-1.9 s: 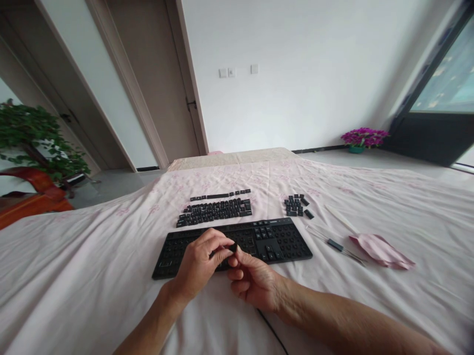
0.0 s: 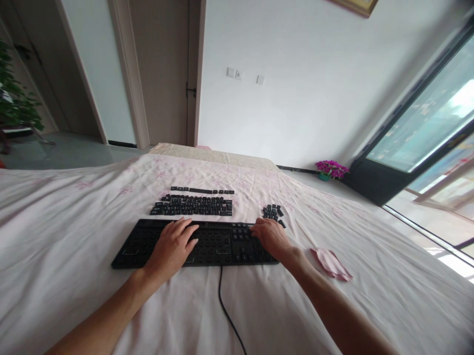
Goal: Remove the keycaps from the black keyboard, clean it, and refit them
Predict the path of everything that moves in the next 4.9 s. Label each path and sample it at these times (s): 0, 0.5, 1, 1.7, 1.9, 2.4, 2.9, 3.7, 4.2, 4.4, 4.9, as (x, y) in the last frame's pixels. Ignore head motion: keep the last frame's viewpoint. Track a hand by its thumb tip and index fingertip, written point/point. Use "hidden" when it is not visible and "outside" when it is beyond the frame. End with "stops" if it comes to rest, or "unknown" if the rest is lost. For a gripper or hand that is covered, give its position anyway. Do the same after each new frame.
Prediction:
black keycap: hidden hidden hidden hidden hidden (269, 202) (252, 209) (201, 231) (204, 233) (202, 234) (203, 238)
left hand: (195, 239)/(200, 227) (196, 238)/(199, 227) (196, 238)/(199, 227) (196, 239)/(200, 227) (196, 239)/(200, 227) (196, 238)/(200, 226) (205, 242)/(210, 229) (198, 234)/(199, 228) (201, 235)/(205, 230) (205, 238)/(206, 230) (207, 241)/(212, 233)
right hand: (254, 232)/(255, 237) (257, 238)/(250, 232) (267, 232)/(253, 227) (275, 204)/(270, 206) (272, 203)/(271, 205) (269, 201)/(267, 204) (211, 234)/(206, 240) (203, 233)/(202, 237) (207, 234)/(203, 240) (205, 237)/(199, 238) (202, 243)/(201, 244)

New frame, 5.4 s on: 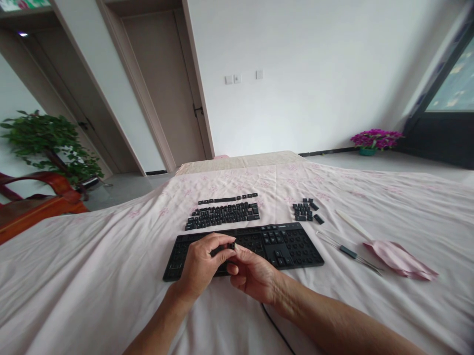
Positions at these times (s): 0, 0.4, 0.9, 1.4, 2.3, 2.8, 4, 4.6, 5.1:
black keycap: (231, 247) (231, 245) (231, 247) (228, 252) (257, 244) (292, 232) hidden hidden hidden
right hand: (235, 249)/(233, 250) (235, 251)/(235, 249) (235, 251)/(236, 251) (228, 253)/(230, 256) (256, 241)/(256, 247) (294, 231)/(292, 230) (296, 239)/(290, 237) (305, 219)/(295, 220) (310, 197)/(306, 200)

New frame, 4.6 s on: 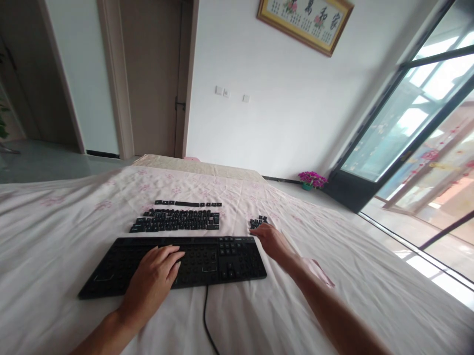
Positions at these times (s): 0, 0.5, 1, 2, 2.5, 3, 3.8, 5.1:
black keycap: hidden (262, 217) (261, 216) (245, 231) (251, 245) (250, 245) hidden hidden
right hand: (259, 233)/(250, 232) (265, 214)/(261, 216) (262, 215)/(260, 215) (247, 231)/(245, 231) (251, 245)/(248, 245) (249, 244)/(248, 246) (262, 255)/(245, 246) (267, 218)/(266, 216)

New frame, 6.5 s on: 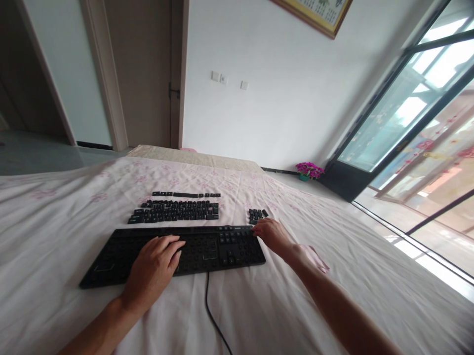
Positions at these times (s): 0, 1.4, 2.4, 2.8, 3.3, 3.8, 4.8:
black keycap: hidden hidden hidden hidden (251, 208) (250, 209) (229, 216)
left hand: (179, 251)/(185, 242) (189, 261)/(189, 241) (188, 270)/(190, 241) stops
right hand: (254, 231)/(253, 234) (266, 242)/(258, 226) (263, 208)/(254, 207) (258, 209)/(251, 209) (252, 207)/(252, 207) (251, 209)/(250, 208) (230, 216)/(227, 216)

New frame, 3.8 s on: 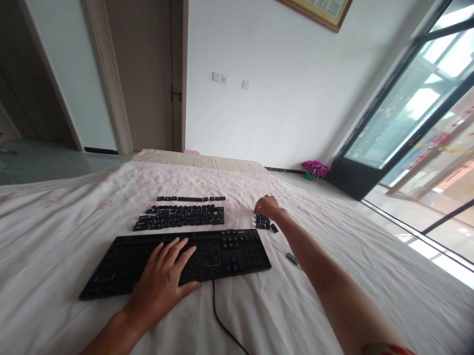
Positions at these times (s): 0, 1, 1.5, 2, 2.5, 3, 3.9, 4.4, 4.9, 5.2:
black keycap: (256, 212) (235, 222) (250, 242) (250, 242) (248, 246) (211, 256) (203, 258) (205, 264) stops
left hand: (197, 280)/(196, 248) (194, 280)/(196, 248) (195, 279)/(196, 249) (195, 279)/(195, 249) (195, 280)/(196, 249) (207, 263)/(208, 249) (201, 262)/(204, 255) (202, 268)/(207, 260) (203, 268)/(209, 257) (201, 268)/(210, 251)
right hand: (258, 212)/(256, 211) (236, 222)/(233, 221) (252, 241)/(248, 239) (254, 240)/(248, 240) (250, 248)/(245, 246) (216, 255)/(210, 257) (205, 263)/(204, 256) (205, 269)/(201, 260) stops

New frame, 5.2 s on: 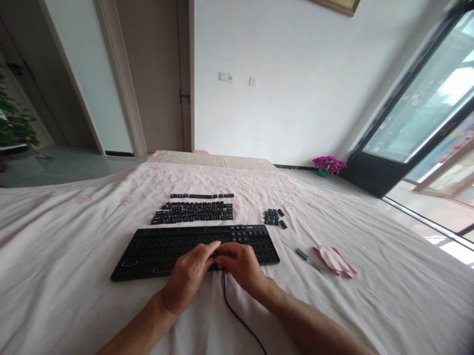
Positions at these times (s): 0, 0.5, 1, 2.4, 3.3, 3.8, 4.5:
black keycap: (216, 253) (247, 233) (253, 229) hidden hidden hidden hidden
left hand: (211, 259)/(220, 244) (214, 271)/(217, 237) (211, 265)/(213, 238) (200, 244)/(197, 225) unknown
right hand: (217, 261)/(210, 254) (249, 235)/(246, 232) (254, 229)/(251, 227) (255, 241)/(247, 237) (278, 209)/(272, 210) (271, 208)/(270, 208) (270, 209)/(270, 208)

